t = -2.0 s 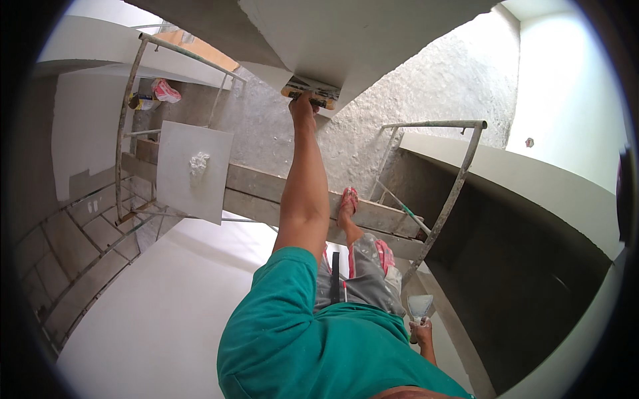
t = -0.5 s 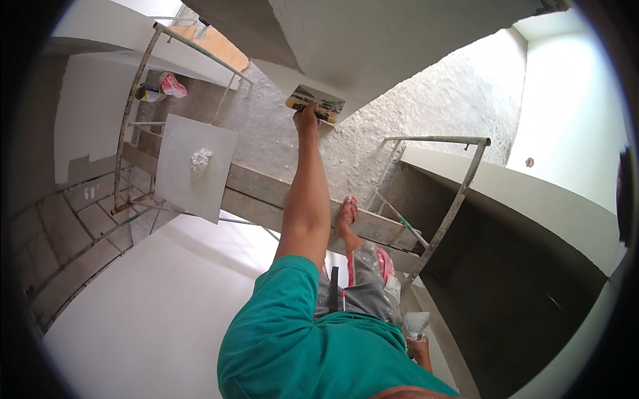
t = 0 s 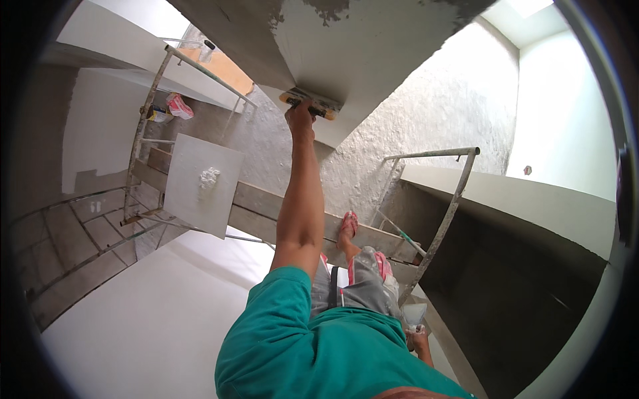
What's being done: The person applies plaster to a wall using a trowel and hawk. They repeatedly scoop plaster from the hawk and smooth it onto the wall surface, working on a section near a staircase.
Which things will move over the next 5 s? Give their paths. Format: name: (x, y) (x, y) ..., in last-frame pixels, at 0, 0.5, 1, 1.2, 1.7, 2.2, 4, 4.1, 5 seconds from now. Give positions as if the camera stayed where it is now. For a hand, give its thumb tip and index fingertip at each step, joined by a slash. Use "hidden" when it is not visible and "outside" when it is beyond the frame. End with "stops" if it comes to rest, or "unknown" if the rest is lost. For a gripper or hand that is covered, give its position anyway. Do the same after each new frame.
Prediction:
wide plastering blade with orange and black handle: (310, 102) (283, 47) (260, 270) (250, 296) (307, 288) (322, 312) (322, 109) (323, 106) (300, 126)
small metal putty knife: (414, 315) (430, 284) (387, 260) (359, 267) (376, 281) hidden (424, 312) stops
left hand: (309, 99)/(308, 103) (217, 5)/(232, 20) (269, 292)/(238, 259) (266, 321)/(231, 290) (280, 305)/(297, 288) (308, 325)/(299, 292) (321, 106)/(319, 103) (322, 103)/(320, 99) (300, 132)/(293, 121)
right hand: (406, 332)/(413, 328) (423, 301)/(427, 300) (402, 295)/(409, 270) (382, 304)/(389, 273) (399, 312)/(406, 284) (374, 266)/(375, 260) (420, 325)/(423, 324) (420, 324)/(423, 324) (423, 320)/(425, 319)

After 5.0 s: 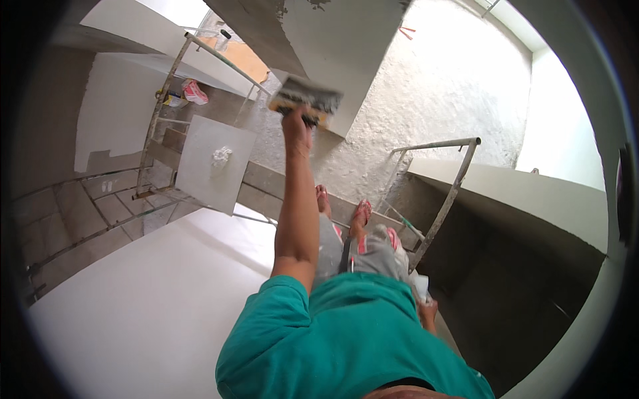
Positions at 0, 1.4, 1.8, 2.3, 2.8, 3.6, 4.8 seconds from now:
wide plastering blade with orange and black handle: (306, 101) (307, 50) (287, 70) (329, 108) (316, 81) (322, 116) (316, 28)
small metal putty knife: (420, 288) (422, 287) (427, 283) (418, 315) (419, 300) (419, 309) (423, 284)
left hand: (305, 104)/(300, 96) (302, 39)/(301, 46) (280, 69)/(278, 63) (326, 106)/(325, 108) (313, 77)/(313, 78) (322, 114)/(320, 114) (299, 31)/(298, 28)
right hand: (418, 301)/(420, 300) (420, 301)/(421, 302) (423, 298)/(424, 299) (412, 327)/(415, 329) (414, 315)/(416, 315) (414, 322)/(416, 324) (419, 296)/(421, 298)

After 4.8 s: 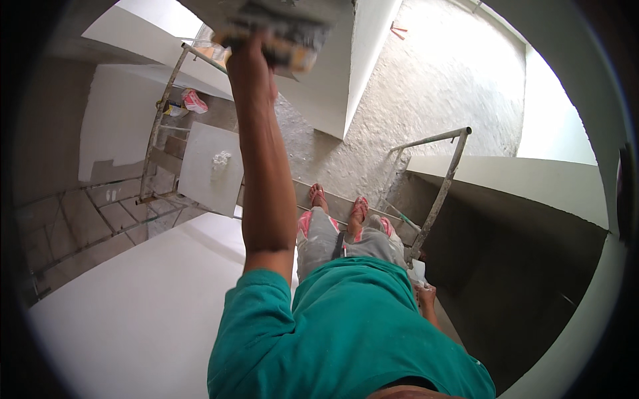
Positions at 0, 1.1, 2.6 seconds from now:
wide plastering blade with orange and black handle: (278, 32) (325, 96) (327, 106)
small metal putty knife: (418, 272) (407, 299) (404, 306)
left hand: (263, 37)/(264, 34) (324, 95)/(323, 95) (325, 106)/(325, 107)
right hand: (416, 285)/(417, 287) (403, 312)/(405, 313) (399, 319)/(402, 321)

